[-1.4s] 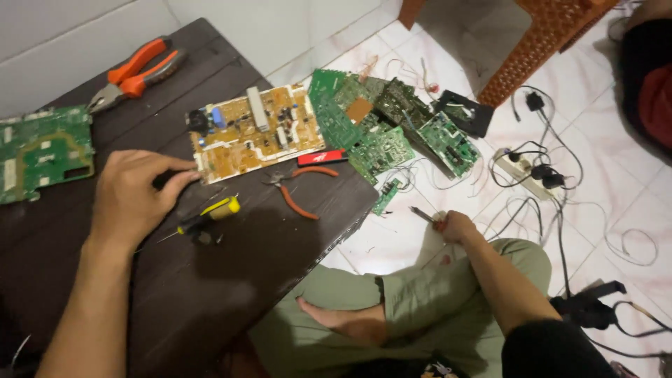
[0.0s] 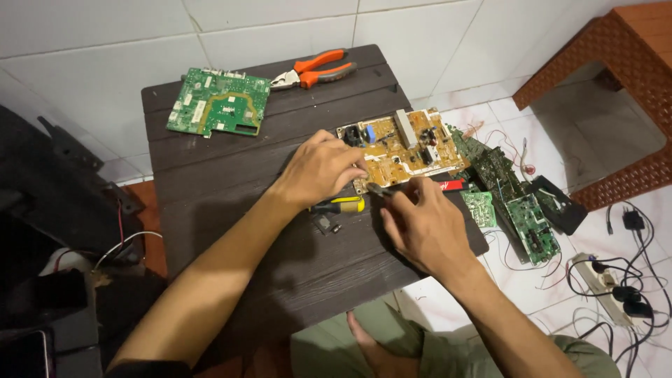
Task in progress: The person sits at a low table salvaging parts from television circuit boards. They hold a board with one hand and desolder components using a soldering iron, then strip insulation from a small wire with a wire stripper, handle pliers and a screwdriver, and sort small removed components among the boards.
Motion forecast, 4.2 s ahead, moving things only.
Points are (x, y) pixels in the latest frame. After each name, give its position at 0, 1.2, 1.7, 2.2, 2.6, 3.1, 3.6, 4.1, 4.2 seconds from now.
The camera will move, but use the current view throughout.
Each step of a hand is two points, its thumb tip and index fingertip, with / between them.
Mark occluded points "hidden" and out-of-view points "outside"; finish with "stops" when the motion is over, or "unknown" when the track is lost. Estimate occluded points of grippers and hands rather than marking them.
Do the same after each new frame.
small red-handled wire cutters: (386, 193) (367, 189) (373, 189) (374, 189) (384, 203) (403, 221) stops
small green electronic component: hidden hidden hidden hidden (355, 138) (437, 191) (645, 370) outside (440, 348)
left hand: (363, 175)/(357, 166) (363, 173)/(355, 168) (363, 174)/(356, 166) (366, 167)/(356, 160) (352, 140)/(351, 139) (427, 196)/(439, 186) (635, 367)/(637, 363) outside (430, 364)/(436, 343)
right hand: (384, 210)/(397, 208) (371, 204)/(381, 200) (375, 203)/(386, 200) (378, 202)/(387, 208) (384, 212)/(394, 210) (452, 238)/(461, 208) outside outside outside/(476, 358)

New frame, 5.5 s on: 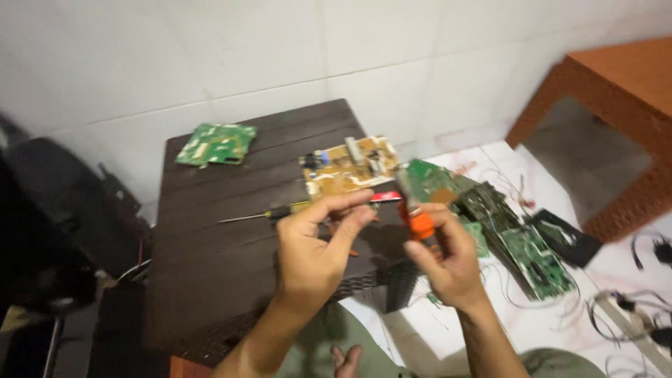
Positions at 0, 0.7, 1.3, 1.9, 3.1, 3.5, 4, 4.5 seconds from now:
orange and grey combination pliers: (418, 217) (452, 229) (447, 233) (441, 228) (448, 246) (454, 246) (465, 259) (466, 259)
small green electronic component: (373, 206) (450, 192) (436, 192) (391, 168) (439, 208) (441, 210) (462, 232) (456, 231)
left hand: (369, 219)/(370, 196) (435, 198)/(443, 184) (427, 200)/(434, 185) (385, 171)/(390, 160) (433, 222)/(437, 209) (443, 226)/(438, 203) (460, 243)/(459, 231) (451, 243)/(449, 231)
right hand: (409, 248)/(412, 225) (445, 251)/(446, 232) (439, 252)/(441, 231) (436, 249)/(435, 225) (433, 259)/(444, 241) (440, 258)/(448, 247) (447, 268)/(456, 252) (451, 266)/(462, 253)

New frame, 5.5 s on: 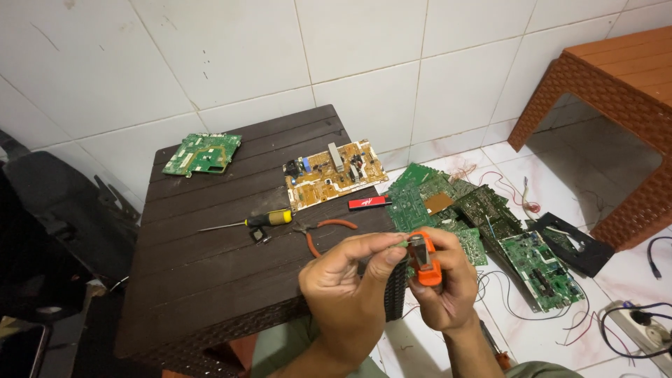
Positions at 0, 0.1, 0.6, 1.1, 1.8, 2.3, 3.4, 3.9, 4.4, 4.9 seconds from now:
orange and grey combination pliers: (426, 267) (426, 267) (419, 265) (418, 268) (419, 272) (419, 271) (413, 271) (410, 268) (362, 255) (347, 246)
small green electronic component: (402, 244) (402, 244) (395, 241) (394, 242) (395, 246) (388, 244) (380, 243) (365, 240) (290, 249) (272, 252)
left hand: (398, 254)/(396, 242) (397, 252)/(395, 242) (392, 253)/(390, 239) (388, 252)/(386, 242) (391, 253)/(389, 250) (387, 257)/(383, 247) (377, 254)/(375, 243) (371, 250)/(344, 229) (299, 257)/(280, 235) (274, 263)/(267, 251)
right hand: (413, 276)/(418, 264) (411, 278)/(413, 271) (403, 283)/(402, 268) (402, 288)/(400, 271) (400, 286)/(403, 274) (403, 291)/(399, 274) (396, 291)/(398, 275) (396, 291)/(393, 272) (364, 280)/(366, 259) (339, 266)/(342, 246)

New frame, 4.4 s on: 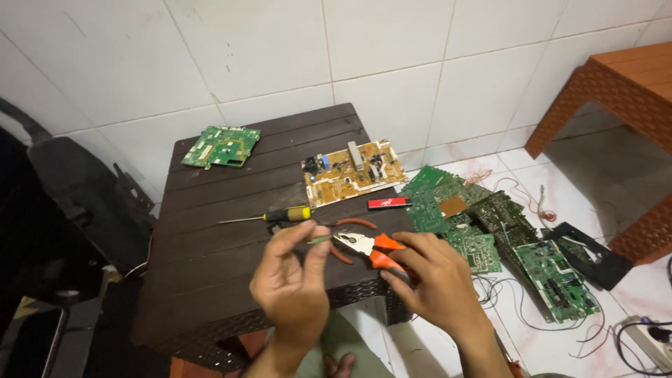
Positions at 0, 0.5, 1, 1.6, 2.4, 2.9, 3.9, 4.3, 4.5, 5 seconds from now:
orange and grey combination pliers: (380, 251) (366, 242) (348, 236) stops
small green electronic component: (320, 239) (297, 242) (309, 250) (309, 259) (318, 252) (344, 190) (337, 197) stops
left hand: (328, 248)/(311, 225) (298, 253)/(292, 241) (304, 260)/(301, 250) (308, 264)/(302, 257) (322, 261)/(319, 242) (347, 195)/(352, 185) (337, 195)/(344, 185) stops
right hand: (386, 275)/(389, 255) (361, 260)/(364, 240) (334, 245)/(335, 225) (312, 265)/(314, 260) (328, 258)/(329, 254) (352, 193)/(352, 191) (336, 207)/(339, 203) (334, 206)/(335, 202) stops

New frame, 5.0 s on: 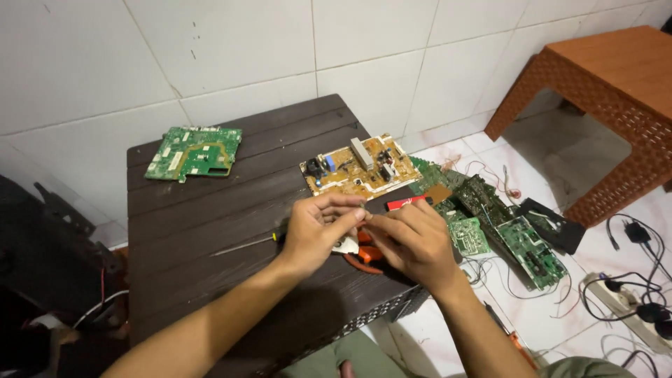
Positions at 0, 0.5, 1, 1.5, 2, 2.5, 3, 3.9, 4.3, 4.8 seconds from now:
orange and grey combination pliers: (366, 250) (366, 250) (369, 249) (371, 233) (369, 244) (366, 246) (376, 245) stops
small green electronic component: (365, 215) (352, 198) (322, 170) (314, 171) (306, 165) (321, 177) (333, 195) (367, 230) (363, 222) (367, 228)
left hand: (367, 213)/(365, 197) (354, 199)/(354, 185) (318, 175)/(319, 161) (312, 176)/(313, 165) (305, 170)/(305, 155) (323, 182)/(322, 169) (336, 201)/(337, 183) (369, 239)/(373, 229) (359, 231)/(365, 221) (354, 230)/(363, 226)
right hand: (372, 226)/(370, 220) (365, 225)/(365, 211) (359, 272)/(364, 231) (363, 257)/(371, 218) (360, 268)/(364, 229) (367, 238)/(368, 214) (339, 205)/(339, 199) (375, 239)/(377, 238) (372, 239)/(373, 229) (375, 238)/(379, 230)

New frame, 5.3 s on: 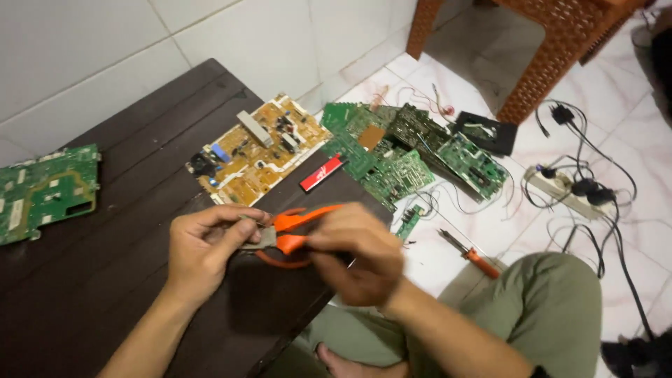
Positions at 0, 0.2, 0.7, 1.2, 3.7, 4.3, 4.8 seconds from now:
small green electronic component: (261, 222) (255, 221) (229, 207) (233, 215) hidden hidden hidden
left hand: (249, 228)/(259, 217) (251, 222)/(257, 214) (227, 216)/(230, 196) (233, 222)/(235, 204) unknown
right hand: (315, 252)/(314, 244) (416, 189)/(416, 183) (475, 269)/(479, 259) (485, 261)/(488, 256) (424, 231)/(419, 221) (427, 228)/(421, 219) (430, 228)/(424, 220)

